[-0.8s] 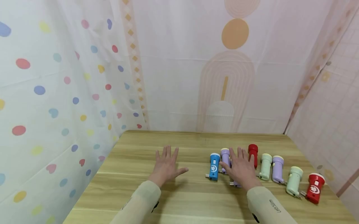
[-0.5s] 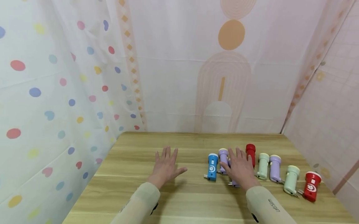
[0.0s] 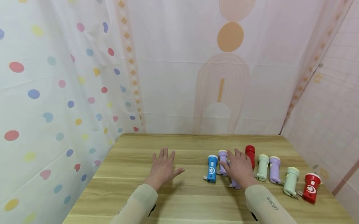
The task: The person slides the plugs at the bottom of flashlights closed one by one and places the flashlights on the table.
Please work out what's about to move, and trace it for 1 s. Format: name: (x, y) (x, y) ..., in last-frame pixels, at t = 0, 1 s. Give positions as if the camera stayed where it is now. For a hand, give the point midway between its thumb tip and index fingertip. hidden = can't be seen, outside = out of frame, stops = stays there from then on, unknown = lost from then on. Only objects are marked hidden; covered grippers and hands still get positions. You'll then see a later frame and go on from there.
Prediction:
left hand: (171, 159) (168, 167)
right hand: (216, 156) (228, 159)

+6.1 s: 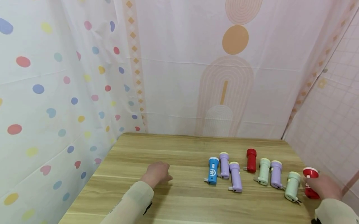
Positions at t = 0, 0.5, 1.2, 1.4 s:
red flashlight with white rim and logo: hidden (301, 172) (272, 163) hidden

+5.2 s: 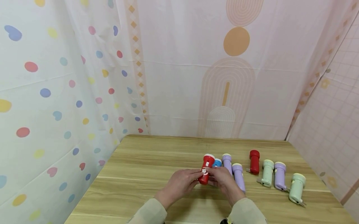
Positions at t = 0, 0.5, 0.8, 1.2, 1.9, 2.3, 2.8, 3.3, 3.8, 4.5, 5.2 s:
red flashlight with white rim and logo: (206, 169) (207, 169) (207, 169) (206, 170) (205, 169) (202, 169) (199, 172) (197, 175) (191, 179) (180, 182) (170, 185)
left hand: (193, 177) (193, 176) (194, 177) (194, 177) (194, 177) (191, 178) (182, 172) (174, 169) (163, 167) (153, 168) (151, 169)
right hand: (197, 168) (197, 168) (197, 169) (197, 169) (196, 168) (193, 168) (191, 170) (189, 172) (184, 176) (173, 179) (162, 182)

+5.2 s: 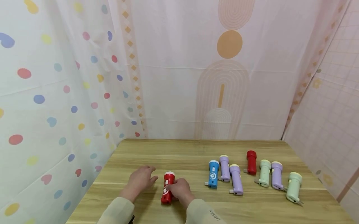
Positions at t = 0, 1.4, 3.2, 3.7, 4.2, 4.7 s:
red flashlight with white rim and logo: (168, 188) (166, 188) (161, 184) stops
left hand: (148, 173) (162, 186) (155, 185) stops
right hand: (160, 185) (179, 176) (273, 160) unknown

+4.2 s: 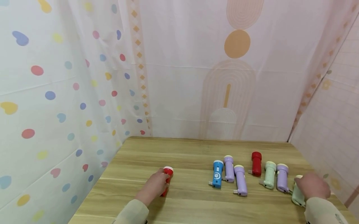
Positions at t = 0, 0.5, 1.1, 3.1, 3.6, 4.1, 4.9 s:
pale green flashlight: (299, 190) (299, 190) (298, 190) hidden hidden (292, 178) (270, 167)

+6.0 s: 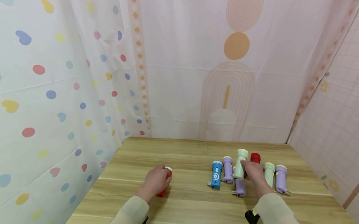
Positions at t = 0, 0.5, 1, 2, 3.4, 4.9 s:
pale green flashlight: (241, 164) (233, 165) (226, 166) (215, 168) (207, 170) (205, 173)
left hand: (161, 177) (164, 175) (168, 174) (185, 175) (196, 178) (193, 182)
right hand: (232, 161) (225, 161) (219, 163) (208, 164) (198, 167) (196, 171)

